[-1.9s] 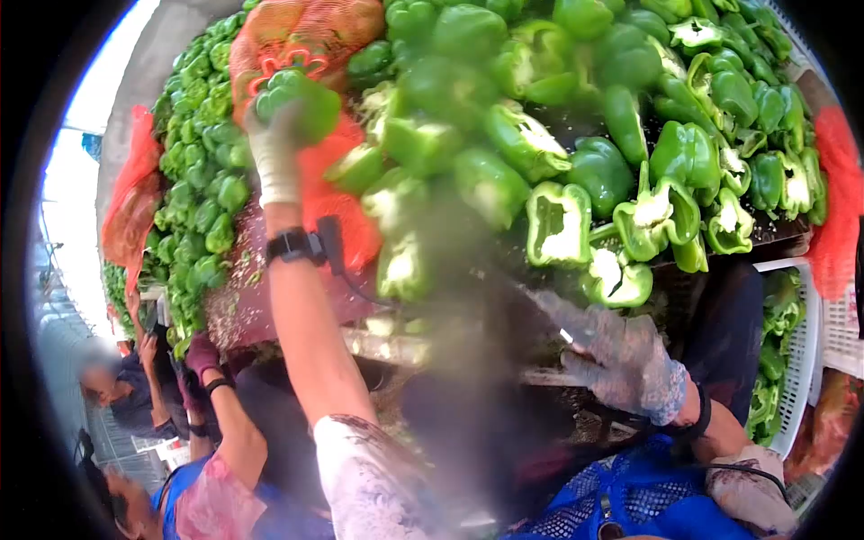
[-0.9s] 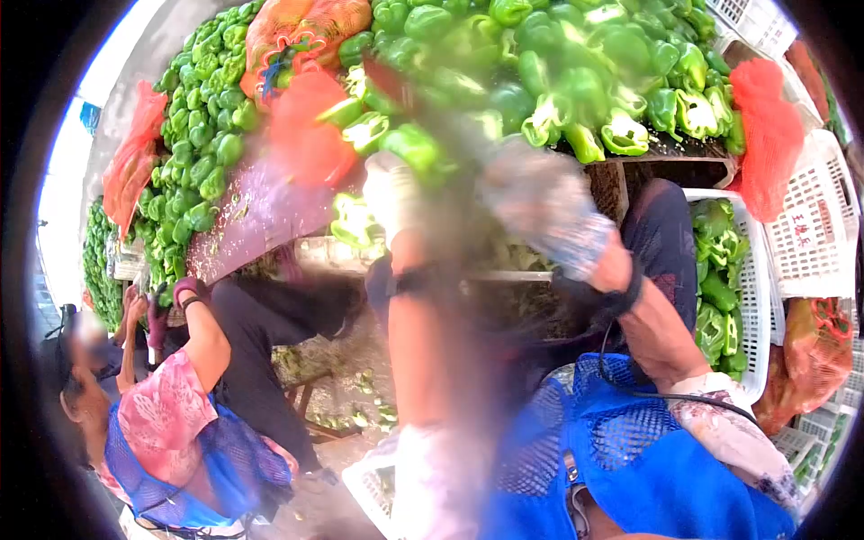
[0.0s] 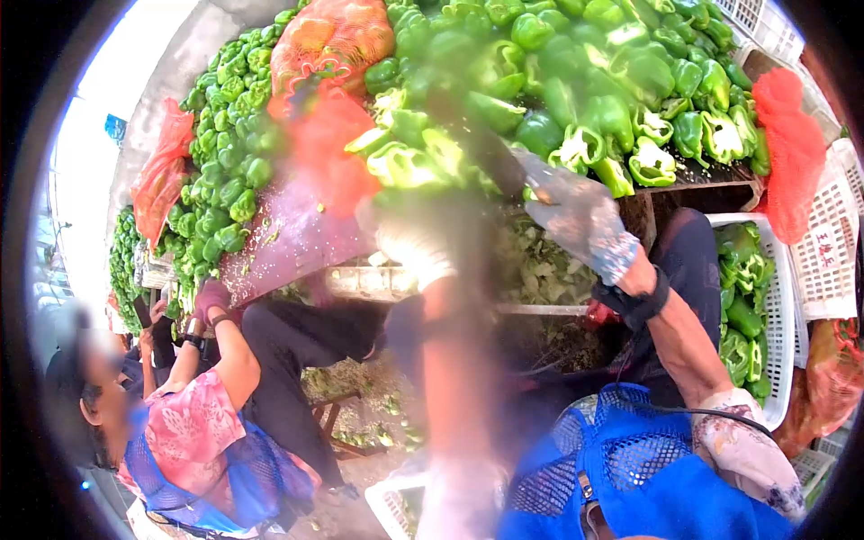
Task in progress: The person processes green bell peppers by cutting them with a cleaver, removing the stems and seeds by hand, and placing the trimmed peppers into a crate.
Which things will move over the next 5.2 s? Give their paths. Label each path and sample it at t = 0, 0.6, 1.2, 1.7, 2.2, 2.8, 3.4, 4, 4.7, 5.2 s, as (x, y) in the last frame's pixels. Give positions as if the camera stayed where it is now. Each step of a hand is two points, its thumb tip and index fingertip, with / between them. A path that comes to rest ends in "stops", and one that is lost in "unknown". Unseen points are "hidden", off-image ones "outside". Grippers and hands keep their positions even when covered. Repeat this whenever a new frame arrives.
steel cleaver with wooden handle: (475, 142) (592, 98) (607, 94) (484, 168) (446, 142) (474, 180) (633, 92) (656, 39) (689, 56) (645, 37)
green bell pepper: hidden hidden (459, 41) (411, 201) (452, 196) hidden hidden hidden hidden hidden
green bell pepper: hidden hidden hidden hidden hidden hidden hidden hidden (543, 29) (578, 39)
left hand: (438, 189)/(387, 189) (420, 144)/(390, 132) (464, 45)/(452, 22) (429, 211)/(384, 183) (485, 211)/(429, 178) (478, 188)/(414, 157) (450, 184)/(423, 156) (481, 170)/(459, 146) (571, 47)/(546, 36) (574, 32)/(557, 28)
right hand: (538, 201)/(523, 158) (626, 173)/(629, 131) (643, 188)/(650, 138) (565, 248)/(553, 196) (537, 229)/(516, 181) (545, 237)/(526, 194) (660, 163)/(661, 134) (680, 86)/(684, 62) (696, 120)/(708, 89) (676, 125)/(682, 75)

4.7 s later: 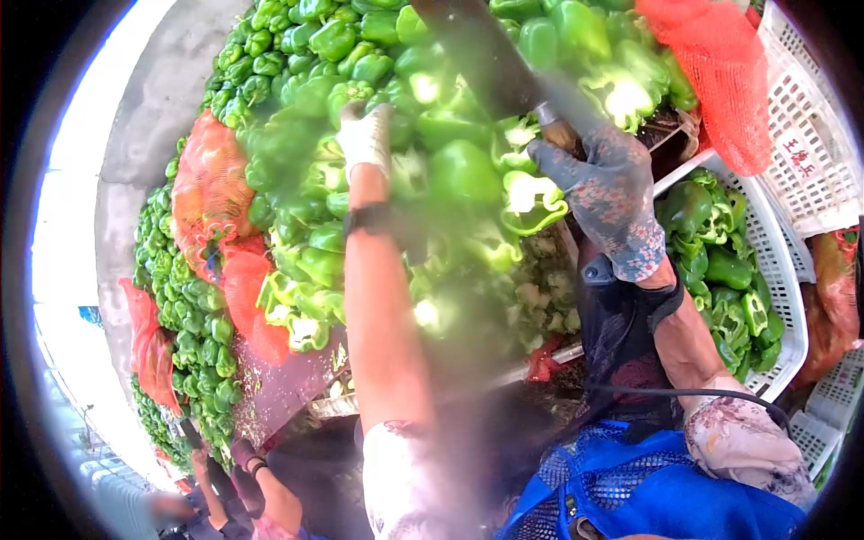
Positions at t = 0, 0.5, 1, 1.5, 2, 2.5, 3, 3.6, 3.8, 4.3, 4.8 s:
steel cleaver with wooden handle: (483, 57) (372, 117) (393, 81) (441, 41) (403, 58) outside (434, 78) (365, 40) outside (401, 81) (358, 88)
green bell pepper: (351, 101) (352, 131) (343, 118) hidden hidden hidden hidden hidden hidden hidden hidden
green bell pepper: hidden hidden hidden hidden hidden hidden (286, 133) (310, 94) (267, 85) hidden hidden
left hand: (387, 103)/(362, 102) (335, 137)/(329, 130) (274, 136)/(279, 124) (349, 83)/(327, 101) (358, 94)/(335, 84) (304, 86)/(286, 80) (263, 128)/(263, 125) (309, 93)/(290, 84) (287, 102)/(258, 85) (268, 143)/(260, 144) (286, 144)/(257, 141)
right hand: (537, 155)/(540, 84) (494, 204)/(457, 132) (481, 157)/(465, 109) (512, 143)/(504, 84) (488, 159)/(471, 92) (474, 104)/outside (482, 147)/(473, 100) (449, 133)/(441, 58) (390, 116)/outside (455, 155)/(449, 103) (442, 180)/(426, 123)

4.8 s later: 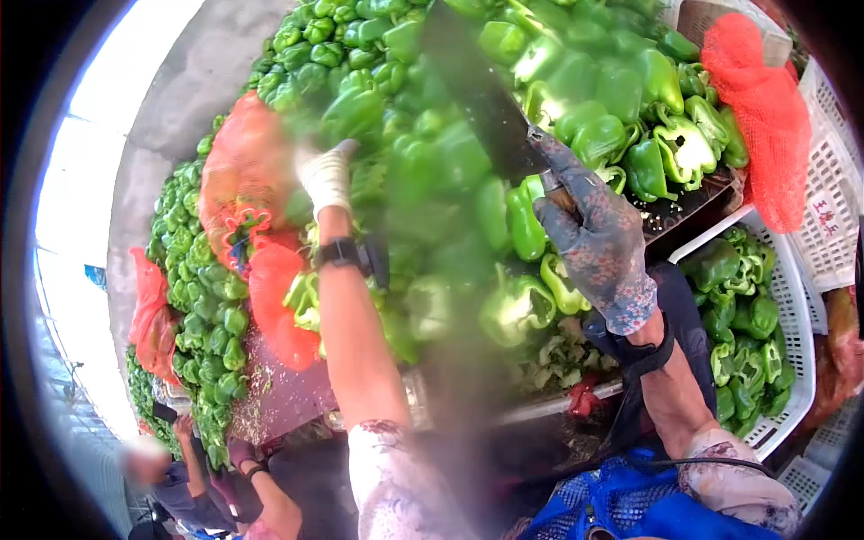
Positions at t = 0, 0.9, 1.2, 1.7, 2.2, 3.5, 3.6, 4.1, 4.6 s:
steel cleaver with wooden handle: (479, 94) (581, 109) (548, 111) (566, 19) (503, 118) hidden (381, 44) (464, 158) (455, 162)
light green bell pepper: hidden (363, 128) (372, 120) (328, 99) hidden hidden hidden hidden hidden
green bell pepper: hidden hidden hidden hidden hidden outside (331, 56) hidden hidden
left hand: (351, 138)/(317, 128) (339, 131)/(335, 129) (374, 129)/(350, 110) (328, 120)/(324, 104) (271, 183)/(273, 185) (179, 38)/(209, 28) (168, 79)/(219, 65) (321, 174)/(313, 174) (350, 183)/(334, 170)
right hand: (549, 209)/(548, 149) (631, 236)/(643, 169) (608, 223)/(610, 164) (619, 173)/(680, 48) (562, 212)/(555, 156) unknown

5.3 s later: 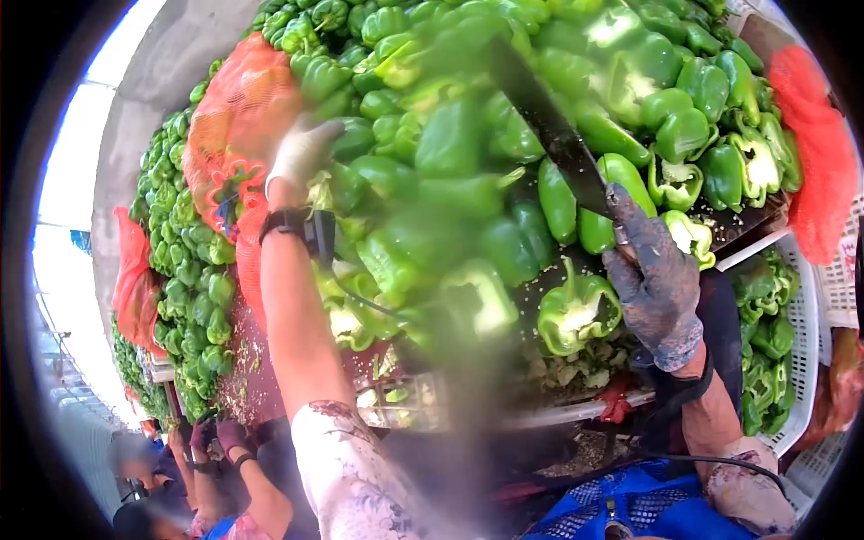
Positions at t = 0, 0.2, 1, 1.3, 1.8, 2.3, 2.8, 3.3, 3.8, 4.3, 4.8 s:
steel cleaver with wooden handle: (551, 128) (542, 129) (565, 150) (464, 515) (412, 423) outside (575, 538) (710, 440) (532, 207) (527, 44) (619, 94)
dark green bell pepper: hidden hidden (238, 238) (380, 440) (421, 368) (427, 367) (414, 362) (458, 394) (412, 341) hidden hidden
left hand: (344, 121)/(332, 125) (337, 127)/(330, 125) (207, 257)/(219, 222) (347, 472)/(345, 415) (416, 394)/(385, 360) (402, 397)/(403, 372) (406, 378)/(416, 349) (484, 410)/(411, 406) (522, 326)/(439, 307) (461, 305)/(390, 275) (269, 321)/(243, 322)
right hand: (611, 255)/(613, 192) (612, 261)/(614, 194) (617, 261)/(620, 208) (546, 418)/(516, 399) (501, 350)/(467, 310) (525, 490)/(500, 472) (476, 419)/(459, 391) (684, 394)/(686, 348) (520, 276)/(511, 264) (577, 166)/(575, 151) (435, 376)/(393, 362)

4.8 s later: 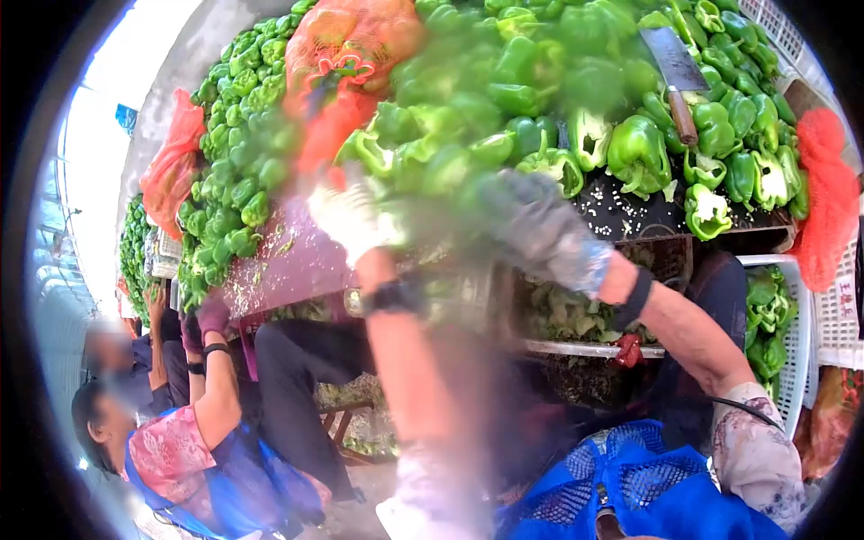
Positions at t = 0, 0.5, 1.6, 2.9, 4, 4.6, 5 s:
green bell pepper half: hidden hidden (653, 320) (605, 308) (590, 356) (581, 334) (590, 343)
left hand: (362, 162)/(334, 158) (372, 194)/(363, 202) (595, 287)/(579, 262) (618, 322)/(607, 282) (597, 327)/(614, 329) (566, 304)/(591, 297) (571, 314)/(606, 294)
right hand: (515, 225)/(481, 208) (535, 198)/(512, 172) (664, 337)/(655, 323) (608, 328)/(607, 309) (595, 372)/(593, 353) (626, 317)/(630, 304) (599, 350)/(600, 334)

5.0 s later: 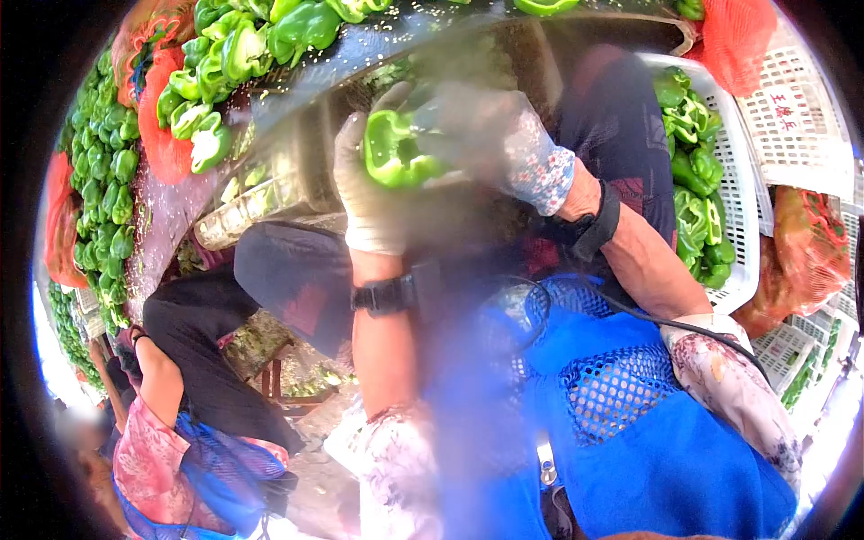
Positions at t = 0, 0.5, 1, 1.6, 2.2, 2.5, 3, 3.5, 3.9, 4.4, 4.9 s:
green bell pepper half: (402, 148) (412, 145) (402, 133) (368, 77) hidden hidden hidden hidden hidden hidden hidden
large green bell pepper: hidden hidden hidden hidden hidden hidden (716, 99) (598, 67) (548, 87) (534, 87) (485, 82)
left hand: (352, 116)/(409, 89) (373, 112)/(424, 91) (400, 100)/(394, 84) (327, 90)/(360, 61) (402, 94)/(425, 91) (442, 93)/(453, 91) (701, 85)/(697, 81) (569, 76)/(572, 53) (503, 107)/(516, 87) (491, 114)/(516, 88) (258, 54)/(283, 26)
right hand: (413, 150)/(415, 135) (442, 112)/(442, 102) (442, 164)/(431, 139) (450, 125)/(442, 96) (688, 87)/(696, 73) (673, 83)/(676, 63) (727, 90)/(731, 71) (698, 140)/(700, 131) (728, 206)/(728, 194) (781, 194)/(779, 171) unknown

